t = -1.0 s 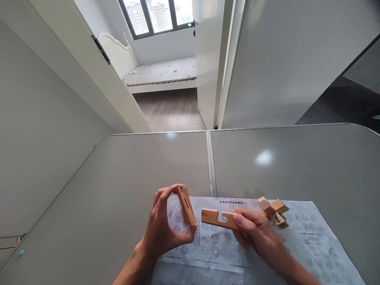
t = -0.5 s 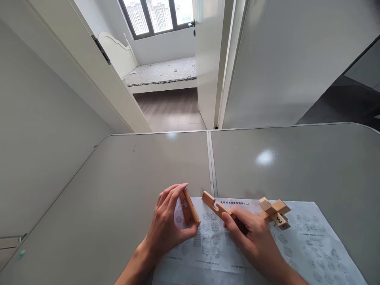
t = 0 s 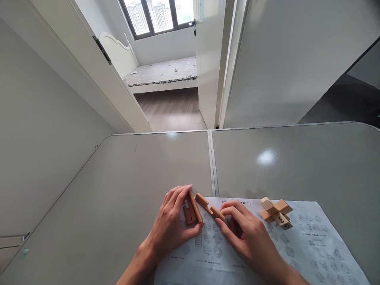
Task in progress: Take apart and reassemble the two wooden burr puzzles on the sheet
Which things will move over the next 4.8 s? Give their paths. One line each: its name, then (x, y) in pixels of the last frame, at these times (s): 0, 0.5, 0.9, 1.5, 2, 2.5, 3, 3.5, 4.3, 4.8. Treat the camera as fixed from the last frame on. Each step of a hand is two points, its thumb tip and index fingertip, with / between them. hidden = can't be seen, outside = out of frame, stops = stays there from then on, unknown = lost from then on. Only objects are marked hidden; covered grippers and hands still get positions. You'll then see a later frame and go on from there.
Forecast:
flat notched wooden slat marked 1: (210, 209) (210, 209) (210, 209) (201, 216) (196, 205) (193, 204) (193, 205) (191, 200) stops
flat slotted wooden slat marked 2: (195, 207) (197, 209) (197, 211) (192, 220) (188, 212) (185, 211) (185, 213) (181, 206) stops
flat notched wooden slat marked 3: (189, 212) (190, 216) (188, 218) (185, 225) (182, 219) (179, 218) (176, 214) (172, 210) stops
pale six-piece wooden burr puzzle: (276, 212) (276, 212) (276, 212) (276, 212) (276, 212) (276, 212) (273, 212) (264, 229) (219, 244) (214, 235)
left hand: (194, 219)/(193, 188) (195, 222)/(195, 186) (197, 223)/(197, 189) (204, 233)/(209, 205) (198, 216)/(198, 196) (194, 211)/(194, 195) (194, 212)/(196, 197) (206, 228)/(209, 215) (209, 246)/(199, 254) (202, 240)/(208, 245)
right hand: (220, 219)/(220, 225) (221, 219)/(216, 213) (219, 222)/(214, 207) (218, 227)/(207, 215) (252, 216)/(242, 219) (270, 198)/(263, 195) (259, 206)/(257, 207) (259, 226)/(253, 224) (224, 270)/(207, 215) (210, 255)/(206, 216)

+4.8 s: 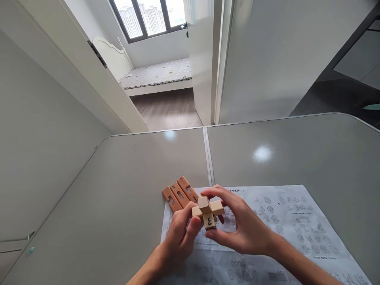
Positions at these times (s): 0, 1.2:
pale six-piece wooden burr puzzle: (207, 211) (198, 222)
left hand: (197, 218)/(204, 226) (213, 250)/(207, 213)
right hand: (205, 232)/(201, 198) (209, 226)/(220, 234)

